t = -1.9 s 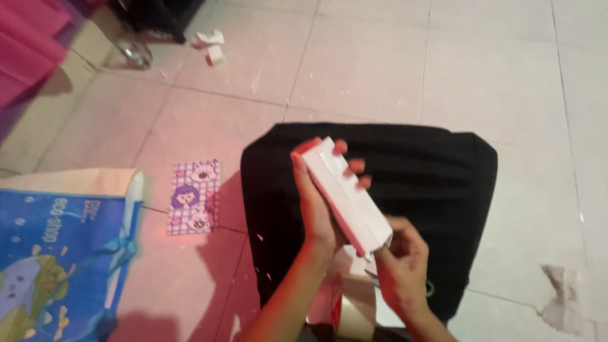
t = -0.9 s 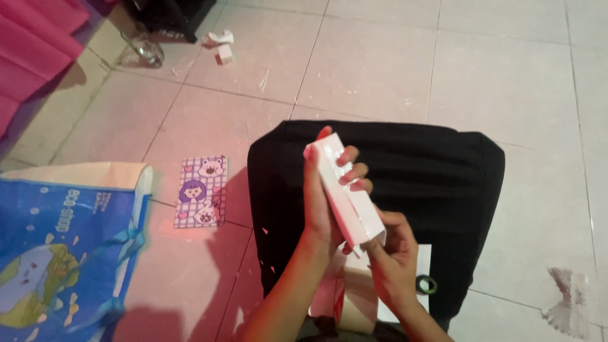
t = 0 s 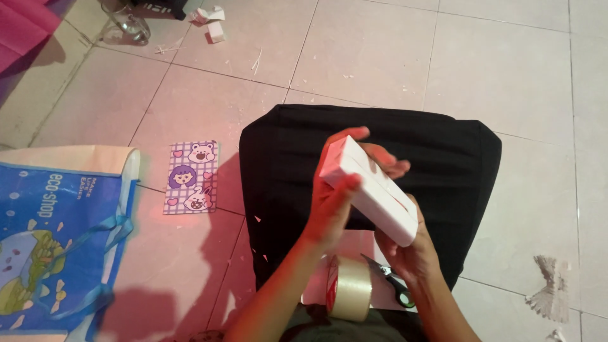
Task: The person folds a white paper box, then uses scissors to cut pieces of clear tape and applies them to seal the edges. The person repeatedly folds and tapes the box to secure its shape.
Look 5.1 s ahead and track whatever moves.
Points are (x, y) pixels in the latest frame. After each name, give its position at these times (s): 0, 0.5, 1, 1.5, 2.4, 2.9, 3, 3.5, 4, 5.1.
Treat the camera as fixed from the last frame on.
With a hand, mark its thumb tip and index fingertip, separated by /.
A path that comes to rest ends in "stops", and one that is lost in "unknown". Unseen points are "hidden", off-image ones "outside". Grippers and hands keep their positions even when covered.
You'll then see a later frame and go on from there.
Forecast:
white paper box: (371, 191) (380, 190) (392, 186) (389, 197) (380, 206) (377, 215) (375, 217) (368, 231) (370, 228) (392, 209)
left hand: (349, 176)/(364, 129) (397, 234)/(361, 180) (366, 242)/(381, 194) (386, 204)/(367, 171) (380, 200)/(393, 193) (380, 186)/(394, 190) (382, 189)/(391, 191) (367, 207)/(380, 200) (367, 206)/(377, 198) (391, 209)/(396, 201)
right hand: (402, 222)/(397, 205) (422, 190)/(399, 178) (420, 180)/(399, 170) (391, 221)/(433, 189) (388, 225)/(409, 197) (389, 222)/(400, 198) (386, 223)/(396, 198) (384, 230)/(385, 208) (384, 226)/(390, 202) (405, 213)/(411, 191)

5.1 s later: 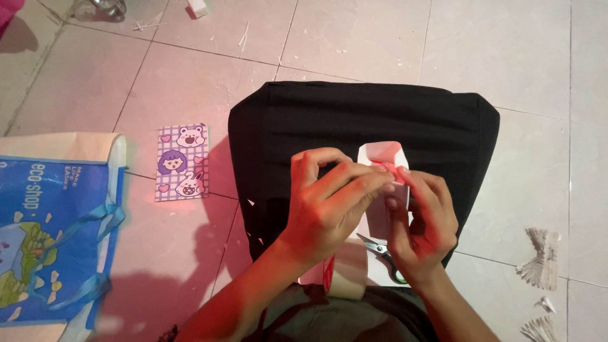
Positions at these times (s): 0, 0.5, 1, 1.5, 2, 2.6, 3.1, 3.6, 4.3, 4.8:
white paper box: (383, 188) (383, 190) (384, 190) (387, 192) (388, 196) (388, 199) (389, 203) (385, 210) (373, 211) (365, 212)
left hand: (382, 188)/(387, 180) (384, 190)/(387, 181) (386, 189)/(390, 177) (388, 187)/(395, 177) (383, 192)/(400, 181) (391, 195)/(398, 187) (393, 193)/(398, 184) (382, 168)/(381, 153) (383, 185)/(379, 179) (374, 182)/(372, 176)
right hand: (397, 192)/(403, 168) (401, 195)/(411, 175) (405, 197)/(411, 175) (406, 193)/(411, 164) (405, 194)/(405, 170) (406, 197)/(407, 170) (411, 203)/(413, 176) (406, 211)/(395, 188) (401, 221)/(383, 188) (391, 217)/(373, 193)

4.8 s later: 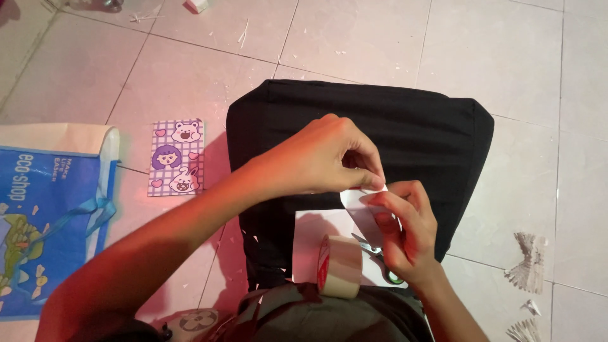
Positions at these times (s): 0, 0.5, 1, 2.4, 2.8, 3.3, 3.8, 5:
white paper box: (367, 215) (389, 195) (394, 194) (391, 216) (389, 217) (391, 214) (384, 220) (312, 190)
roll of clear tape: (340, 267) (340, 267) (340, 267) (340, 267) (340, 267) (340, 267) (340, 267) (340, 282)
left hand: (378, 186)/(375, 179) (367, 188)/(358, 171) (390, 193)/(384, 171) (401, 174)/(388, 99) (397, 160)/(386, 98) (400, 182)/(396, 128) (383, 205)/(364, 162) (290, 161)/(289, 155)
right hand: (392, 220)/(375, 196) (405, 191)/(402, 176) (415, 191)/(411, 175) (415, 218)/(390, 195) (410, 218)/(385, 195) (402, 199)/(428, 168) (400, 203)/(395, 187) (330, 318)/(341, 252)

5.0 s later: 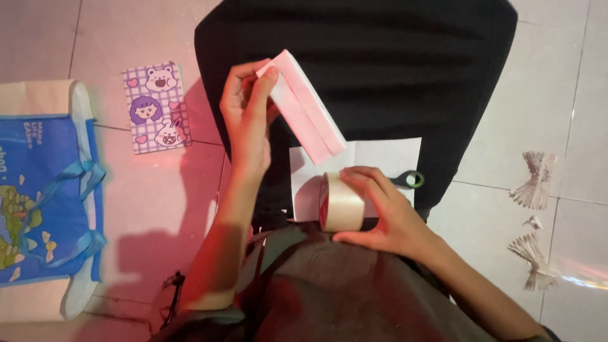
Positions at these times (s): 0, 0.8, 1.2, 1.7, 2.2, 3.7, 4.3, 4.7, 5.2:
white paper box: (302, 107) (336, 152) (334, 156) hidden hidden (343, 188) stops
roll of clear tape: (342, 201) (396, 173) (396, 168) (375, 156) (354, 145) (374, 170) (366, 169) (354, 150) (341, 136)
left hand: (271, 76)/(270, 70) (347, 123)/(343, 112) (338, 123)/(336, 111) (368, 144)/(370, 112) (345, 165)/(340, 113) (343, 172)/(328, 115) (350, 168)/(329, 109) (344, 155)/(326, 104) (342, 155)/(321, 101)
right hand: (336, 241)/(341, 175) (385, 208)/(414, 164) (380, 211)/(435, 162) (375, 204)/(401, 148) (353, 200)/(408, 150) (369, 189)/(413, 121) (368, 175)/(413, 125) (359, 169)/(409, 118) (359, 160)/(398, 106)

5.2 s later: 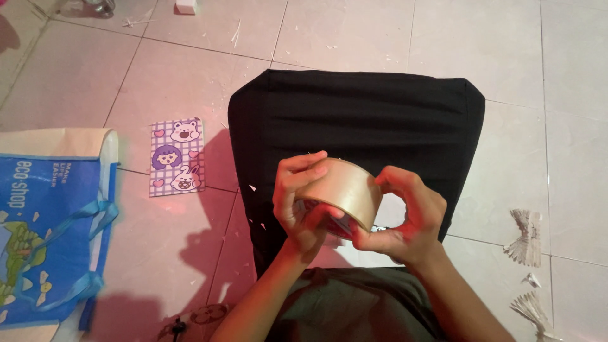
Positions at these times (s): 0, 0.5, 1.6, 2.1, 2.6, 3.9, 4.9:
roll of clear tape: (338, 197) (348, 190) (410, 191) (416, 191) (417, 194) stops
left hand: (338, 212)/(321, 169) (312, 182)/(333, 150) (403, 191)/(410, 180) (415, 189)/(421, 172) (406, 189)/(411, 180) (401, 190)/(405, 185) (408, 188)/(417, 159)
right hand: (352, 218)/(381, 176) (366, 215)/(356, 183) (390, 220)/(392, 206) (392, 218)/(395, 210) (393, 219)/(396, 207) (385, 220)/(393, 216) (393, 217)/(394, 212)

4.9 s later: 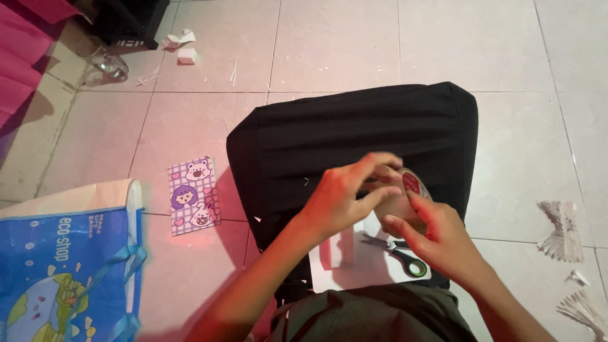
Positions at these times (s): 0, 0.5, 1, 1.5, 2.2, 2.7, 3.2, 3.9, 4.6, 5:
roll of clear tape: (402, 199) (407, 199) (406, 201) (417, 195) (405, 203) (401, 203) (397, 211) (390, 213) stops
black and green scissors: (397, 251) (397, 251) (397, 251) (397, 251) (397, 251) (397, 251) (397, 251) (387, 256) (462, 263) (471, 206)
left hand: (393, 192)/(395, 164) (390, 188)/(398, 169) (394, 194)/(398, 184) (392, 190)/(397, 179) (388, 191)/(388, 185) (381, 197)/(379, 189) (384, 198)/(383, 183) (397, 182)/(407, 145) (399, 201)/(387, 176) (405, 203)/(390, 167)
right hand: (388, 221)/(391, 215) (387, 219)/(398, 214) (389, 223)/(396, 216) (392, 215)/(416, 218) (391, 220)/(394, 215) (384, 219)/(397, 218) (393, 235)/(397, 209) (412, 268)/(417, 257) (465, 285)/(444, 254) (444, 231)/(461, 205)

